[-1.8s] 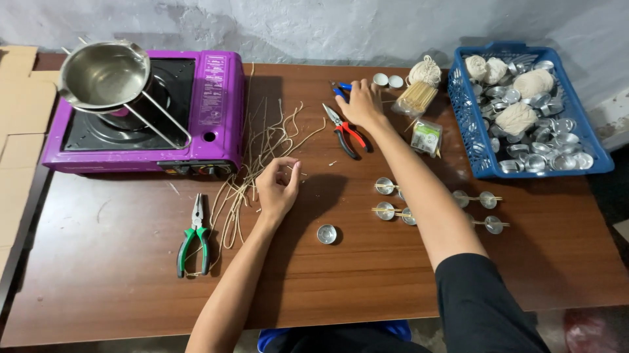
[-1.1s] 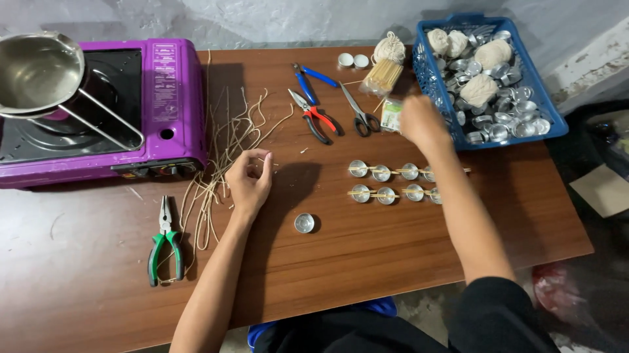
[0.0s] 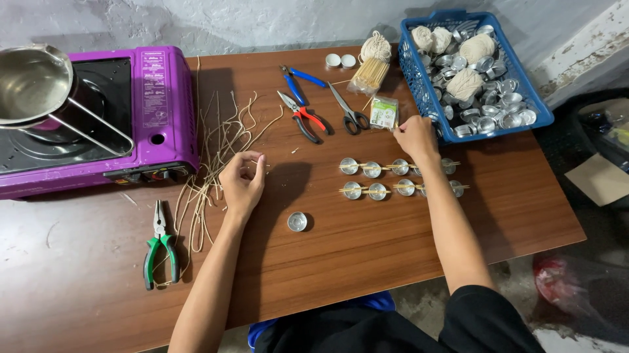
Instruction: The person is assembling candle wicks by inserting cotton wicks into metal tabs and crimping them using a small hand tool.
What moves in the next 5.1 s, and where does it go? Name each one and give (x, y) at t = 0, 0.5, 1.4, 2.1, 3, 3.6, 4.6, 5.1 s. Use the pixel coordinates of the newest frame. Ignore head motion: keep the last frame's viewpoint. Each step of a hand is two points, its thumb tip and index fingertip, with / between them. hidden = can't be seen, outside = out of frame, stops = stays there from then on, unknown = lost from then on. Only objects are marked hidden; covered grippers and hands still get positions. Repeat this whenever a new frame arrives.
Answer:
pair of wooden toothpicks: (397, 120) (399, 128) (404, 139) (315, 200) (310, 205) (314, 206) (309, 208) (310, 187)
left hand: (263, 156)/(260, 158) (263, 156)/(261, 158) (265, 157)/(262, 159) (270, 163)/(268, 160) (283, 171)/(282, 167) (281, 171)/(281, 168) (287, 175)/(285, 167) (292, 177)/(292, 169)
right hand: (396, 132)/(398, 133) (404, 138)/(404, 144) (417, 152)/(415, 156) (330, 201)/(329, 205) (319, 209)/(324, 212) (316, 213)/(324, 209) (315, 213)/(321, 213) (316, 193)/(316, 187)

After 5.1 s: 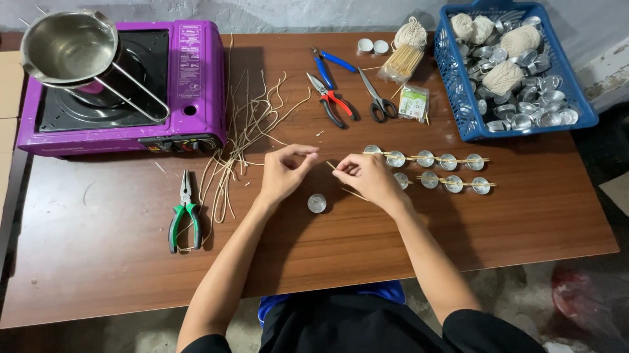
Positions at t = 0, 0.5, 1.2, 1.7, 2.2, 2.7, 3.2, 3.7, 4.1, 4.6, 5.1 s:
pair of wooden toothpicks: (334, 168) (352, 192) (330, 157) (326, 153) (323, 157) (324, 155) (325, 160) stops
left hand: (316, 158)/(317, 150) (313, 156)/(314, 148) (327, 161)/(326, 150) (323, 160)/(325, 151) (324, 160)/(322, 157) (325, 160)/(321, 153) (326, 162)/(324, 159) stops
right hand: (339, 176)/(339, 171) (355, 198)/(359, 196) (333, 162)/(334, 160) (329, 157)/(326, 152) (327, 163)/(325, 157) (327, 162)/(325, 155) (329, 164)/(328, 157) (334, 160)/(332, 151) stops

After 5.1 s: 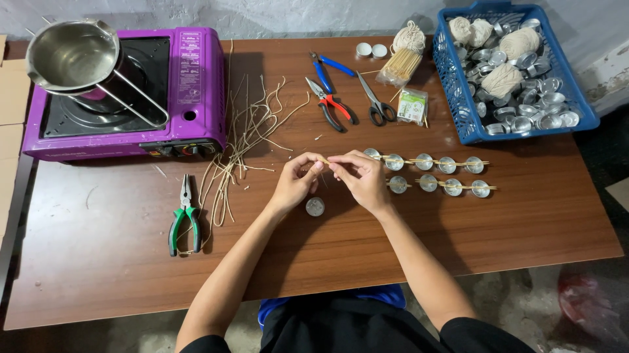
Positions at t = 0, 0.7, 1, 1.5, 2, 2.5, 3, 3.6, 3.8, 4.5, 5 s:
pair of wooden toothpicks: (325, 162) (324, 164) (324, 161) (325, 161) (324, 159) (321, 161) (328, 160) (323, 170) (317, 176) (323, 167) (317, 175)
left hand: (322, 162)/(327, 162) (324, 163)/(324, 164) (324, 160)/(325, 162) (327, 162)/(325, 161) (323, 162)/(322, 161) (321, 162)/(319, 161) (329, 168)/(327, 164) (313, 168)/(308, 170) (315, 167)/(309, 170) (304, 169)/(304, 174) (318, 171)/(314, 172)
right hand: (331, 165)/(329, 159) (328, 169)/(327, 163) (328, 166)/(327, 160) (333, 165)/(325, 160) (331, 163)/(328, 159) (326, 166)/(325, 161) (333, 159)/(331, 159) (329, 171)/(327, 169) (320, 173)/(319, 174) (327, 165)/(328, 168) (321, 175)/(323, 176)

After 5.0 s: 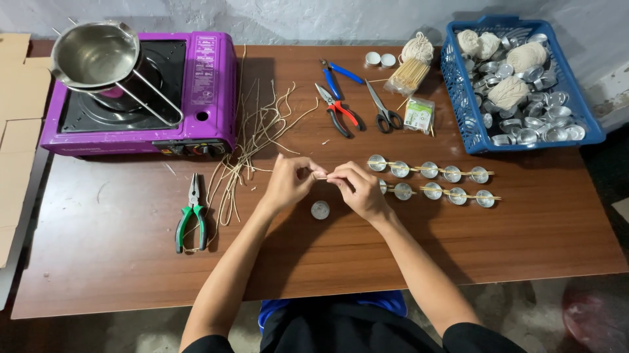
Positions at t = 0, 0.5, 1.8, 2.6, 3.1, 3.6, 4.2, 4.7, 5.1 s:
pair of wooden toothpicks: (323, 177) (329, 167) (332, 172) (330, 176) (332, 166) (330, 174) (330, 170) (327, 165) (327, 165)
left hand: (324, 174)/(321, 175) (318, 173)/(316, 179) (331, 170)/(324, 171) (329, 174)/(333, 158) (332, 173)/(330, 149) (331, 178)/(325, 151) (333, 174)/(315, 153) (331, 172)/(315, 147) (330, 170)/(315, 148)
right hand: (328, 177)/(329, 179) (338, 166)/(337, 167) (338, 171)/(336, 172) (330, 173)/(331, 175) (339, 165)/(337, 165) (331, 175)/(329, 173) (331, 171)/(331, 170) stops

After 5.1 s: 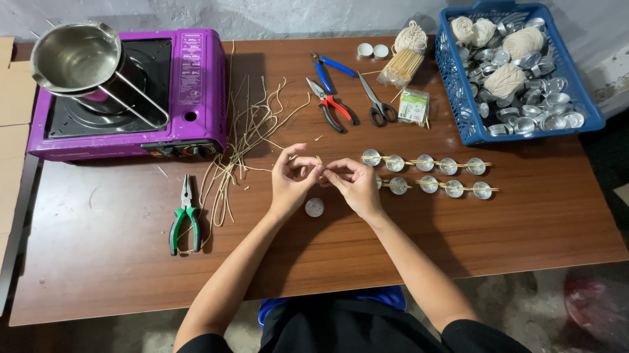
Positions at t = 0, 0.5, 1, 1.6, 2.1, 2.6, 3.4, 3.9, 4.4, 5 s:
red-handled needle-nose pliers: (328, 103) (328, 103) (325, 102) (339, 138) (323, 164) (324, 163) (321, 165) (318, 165) (320, 165) (325, 166)
pair of wooden toothpicks: (319, 162) (295, 141) (301, 142) (311, 143) stops
left hand: (323, 167)/(307, 145) (292, 146)/(283, 131) (299, 150)/(290, 133) (304, 153)/(292, 136) (302, 150)/(290, 132) (305, 147)/(298, 133) (301, 145)/(305, 144) stops
right hand: (320, 172)/(322, 165) (336, 126)/(341, 116) (330, 122)/(344, 111) (346, 144)/(353, 163) (329, 172)/(336, 185) (329, 175)/(335, 185) (327, 177)/(325, 182) (325, 179)/(327, 186) (327, 179)/(325, 184) (331, 179)/(336, 186)

